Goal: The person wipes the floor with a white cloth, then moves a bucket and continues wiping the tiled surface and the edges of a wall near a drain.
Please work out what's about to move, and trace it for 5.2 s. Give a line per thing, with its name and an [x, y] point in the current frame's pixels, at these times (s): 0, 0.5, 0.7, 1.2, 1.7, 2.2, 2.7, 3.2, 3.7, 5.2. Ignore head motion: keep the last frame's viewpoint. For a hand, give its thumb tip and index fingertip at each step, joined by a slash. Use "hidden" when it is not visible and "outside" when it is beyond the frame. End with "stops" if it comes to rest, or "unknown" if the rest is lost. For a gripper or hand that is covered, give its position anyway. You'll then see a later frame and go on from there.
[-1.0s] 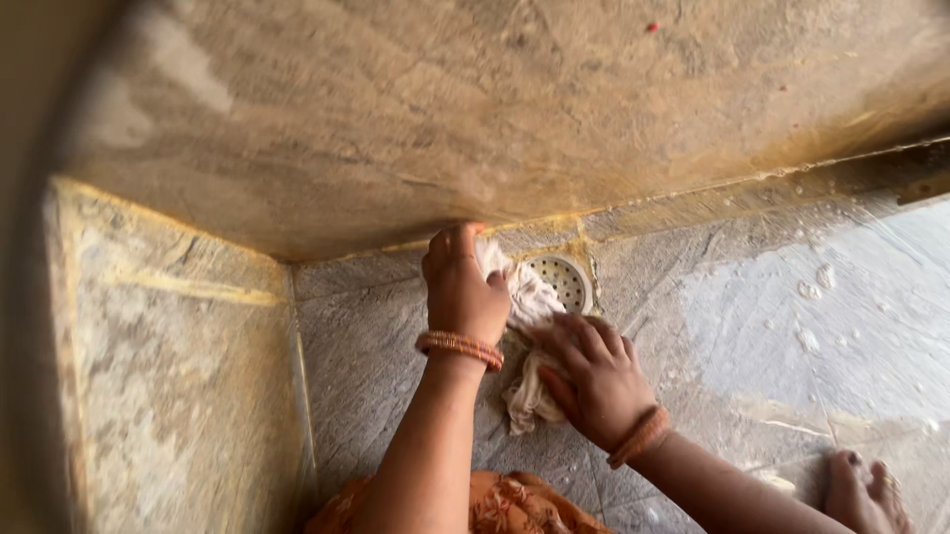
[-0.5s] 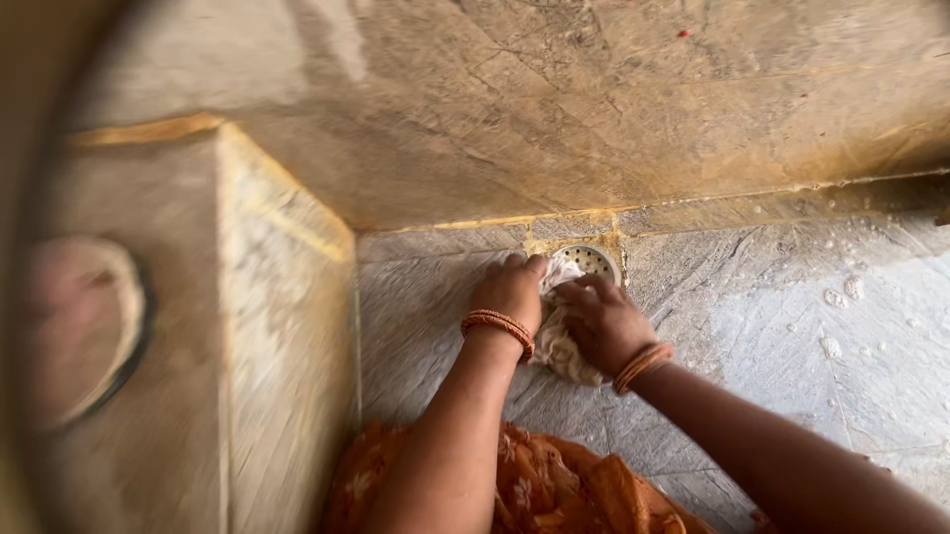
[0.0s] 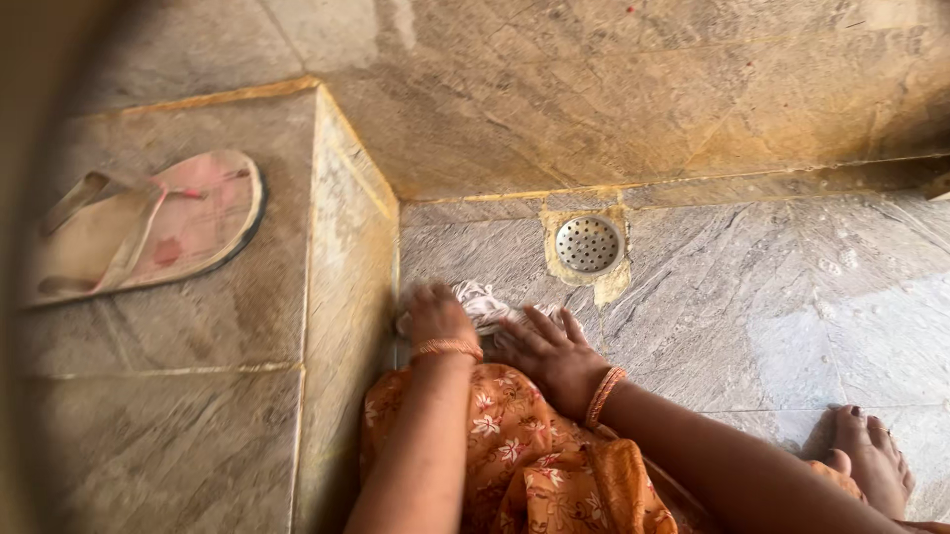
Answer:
white cloth: [481, 309] [448, 244] [433, 204] [565, 265] [622, 387] [743, 418] [784, 373] [757, 325] [730, 178] [483, 113]
left hand: [453, 301]/[434, 286] [458, 257]/[416, 227] [440, 220]/[402, 186] [554, 299]/[549, 270] [588, 388]/[589, 359] [709, 406]/[689, 385] [713, 333]/[711, 317] [740, 387]/[755, 347] [716, 233]/[723, 186] [432, 148]/[453, 130]
right hand: [555, 379]/[488, 353] [476, 303]/[462, 265] [465, 251]/[443, 219] [593, 312]/[579, 282] [658, 427]/[629, 398] [818, 445]/[778, 405] [853, 410]/[807, 378] [835, 393]/[750, 333] [744, 227]/[732, 172] [551, 166]/[494, 124]

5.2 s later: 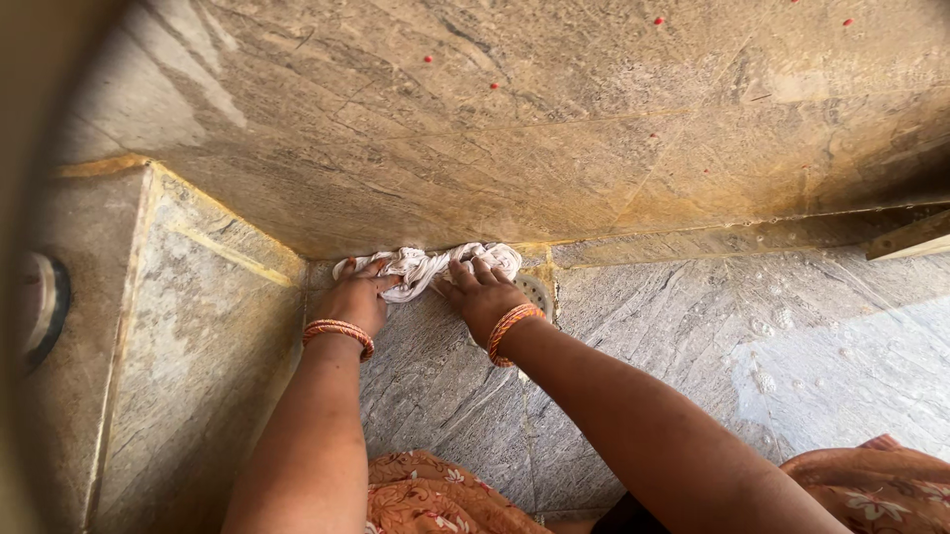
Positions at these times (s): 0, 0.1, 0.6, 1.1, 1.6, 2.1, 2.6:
white cloth: [426, 268] [428, 270] [619, 301] [786, 335] [784, 369] [710, 413] [601, 430]
left hand: [380, 300]/[402, 281] [388, 300]/[401, 279] [581, 339]/[603, 312] [739, 374]/[765, 331] [749, 400]/[769, 379] [680, 427]/[668, 404] [556, 464]/[567, 427]
right hand: [491, 318]/[435, 279] [480, 314]/[439, 279] [675, 340]/[636, 299] [857, 377]/[800, 331] [778, 401]/[809, 360] [746, 478]/[722, 426] [670, 471]/[615, 434]

